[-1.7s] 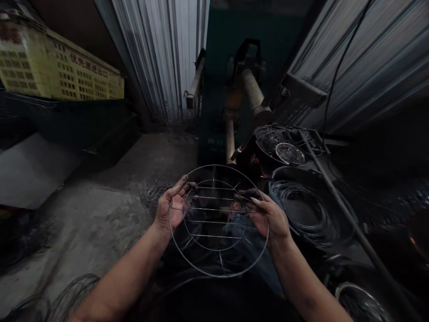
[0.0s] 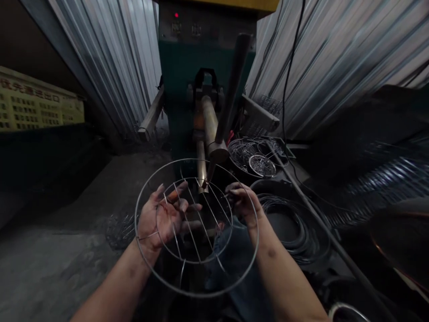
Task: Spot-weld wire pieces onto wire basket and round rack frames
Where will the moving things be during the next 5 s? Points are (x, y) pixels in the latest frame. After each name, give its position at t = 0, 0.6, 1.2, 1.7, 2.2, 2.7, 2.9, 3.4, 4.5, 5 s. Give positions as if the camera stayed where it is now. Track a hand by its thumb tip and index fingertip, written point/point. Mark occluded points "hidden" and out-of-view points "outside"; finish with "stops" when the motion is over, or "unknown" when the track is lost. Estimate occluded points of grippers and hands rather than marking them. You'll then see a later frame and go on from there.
round wire basket rack: (196, 223) (186, 225) (182, 220) (185, 220) (179, 212) (179, 209) (179, 206) (177, 209) (176, 206) (185, 231)
left hand: (166, 187)/(187, 183) (167, 187)/(186, 183) (166, 181)/(183, 177) (165, 188)/(181, 180) (153, 193)/(165, 179) (146, 191)/(164, 182) (148, 188)/(174, 181) (145, 222)/(173, 183) (174, 185)/(189, 184) (179, 208)/(209, 209)
right hand: (231, 191)/(230, 188) (213, 176)/(216, 174) (212, 174)/(213, 170) (230, 192)/(228, 182) (215, 177)/(217, 177) (215, 177)/(216, 171) (225, 212)/(224, 198) (218, 182)/(219, 180) (230, 210)/(232, 205) (218, 182)/(220, 181)

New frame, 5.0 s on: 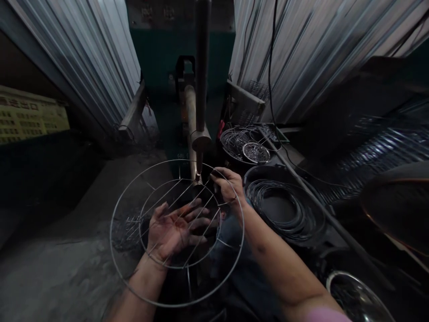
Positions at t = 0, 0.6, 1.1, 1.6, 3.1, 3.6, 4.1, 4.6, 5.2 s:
round wire basket rack: (178, 225) (176, 214) (171, 207) (169, 204) (165, 193) (168, 203) (165, 200) (166, 200) (171, 196)
left hand: (170, 204)/(201, 201) (165, 204)/(187, 185) (161, 197)/(183, 179) (159, 192)/(181, 176) (163, 186)/(169, 170) (169, 191)/(175, 174) (169, 190)/(166, 172) (171, 190)/(167, 174) (134, 231)/(99, 224)
right hand: (208, 174)/(210, 173) (215, 180)/(216, 176) (206, 168)/(208, 166) (202, 164)/(203, 162) (203, 164)/(205, 165) (216, 188)/(217, 187) (205, 169)/(206, 169) (202, 166)/(203, 166) (217, 207)/(219, 197)

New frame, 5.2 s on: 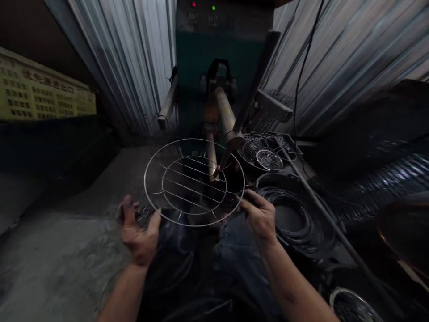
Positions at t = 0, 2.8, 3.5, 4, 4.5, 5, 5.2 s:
round wire basket rack: hidden (124, 216) (213, 235) (218, 209) (221, 212) (206, 219) (211, 214)
left hand: (159, 209)/(132, 196) (124, 206)/(127, 204) (196, 251)/(187, 204) (189, 210)/(183, 193) (190, 193)/(197, 184) (175, 192)/(191, 180) (178, 182)/(199, 176)
right hand: (238, 199)/(240, 191) (234, 221)/(240, 217) (242, 236)/(247, 233) (253, 234)/(254, 229) (270, 263)/(258, 256) (268, 204)/(264, 197) (262, 197)/(257, 193)

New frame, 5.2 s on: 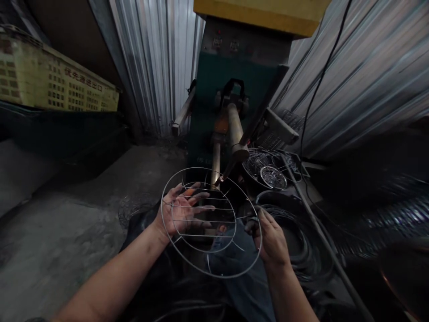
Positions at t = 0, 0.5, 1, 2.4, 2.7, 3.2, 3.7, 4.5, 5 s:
round wire basket rack: (208, 220) (214, 206) (213, 208) (198, 208) (199, 206) (200, 205) (199, 199) (197, 191) (199, 190)
left hand: (182, 185)/(202, 183) (182, 185)/(210, 184) (186, 188)/(209, 184) (176, 180)/(205, 182) (176, 179)/(205, 180) (175, 180)/(203, 180) (173, 182)/(199, 176) (170, 181)/(193, 172) (173, 184)/(194, 173)
right hand: (258, 212)/(254, 208) (257, 236)/(255, 236) (238, 272)/(235, 269) (226, 173)/(228, 171) (226, 172)/(227, 169) (232, 180)/(233, 173) (237, 181)/(238, 181) (229, 214)/(233, 209) (220, 230)/(220, 228)

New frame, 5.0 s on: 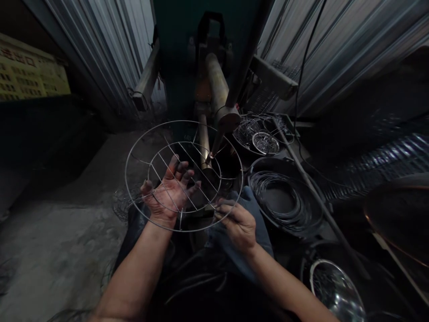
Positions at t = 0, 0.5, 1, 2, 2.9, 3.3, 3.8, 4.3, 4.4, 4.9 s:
round wire basket rack: (184, 176) (186, 163) (187, 190) (184, 187) (175, 187) (181, 191) (181, 186) (181, 182) (181, 181) (193, 197)
left hand: (149, 177)/(176, 157) (180, 200)/(177, 154) (179, 174)/(201, 171) (175, 167)/(201, 159) (179, 183)/(177, 163) (184, 178)/(188, 164) (185, 176)/(188, 161) (184, 171)/(188, 158) (184, 170)/(188, 158) (193, 185)/(201, 171)
right hand: (215, 215)/(215, 212) (229, 161)/(231, 162) (220, 153)/(222, 151) (215, 145)/(216, 145) (224, 171)/(226, 168) (220, 156)/(222, 152) (217, 153)/(220, 152) (216, 151)/(219, 148) (216, 150)/(219, 149) (234, 170)/(237, 165)

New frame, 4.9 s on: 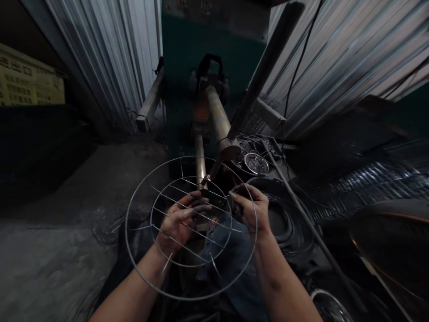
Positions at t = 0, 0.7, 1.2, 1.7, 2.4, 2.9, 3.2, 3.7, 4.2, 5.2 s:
round wire basket rack: (191, 224) (192, 225) (195, 229) (192, 229) (190, 224) (190, 224) (188, 220) (188, 217) (188, 215) (201, 215)
left hand: (192, 210)/(201, 194) (195, 217)/(206, 199) (198, 217)/(207, 197) (199, 221)/(205, 196) (197, 216)/(204, 194) (197, 216)/(204, 193) (196, 210)/(203, 189) (193, 210)/(200, 187) (192, 207)/(198, 185) (214, 225)/(214, 199)
right hand: (233, 194)/(236, 189) (220, 176)/(221, 172) (221, 175)/(224, 174) (222, 177)/(224, 175) (220, 176)/(222, 178) (219, 176)/(222, 177) (219, 170)/(222, 167) (215, 168)/(218, 166) (213, 167)/(216, 166) (251, 276)/(249, 249)

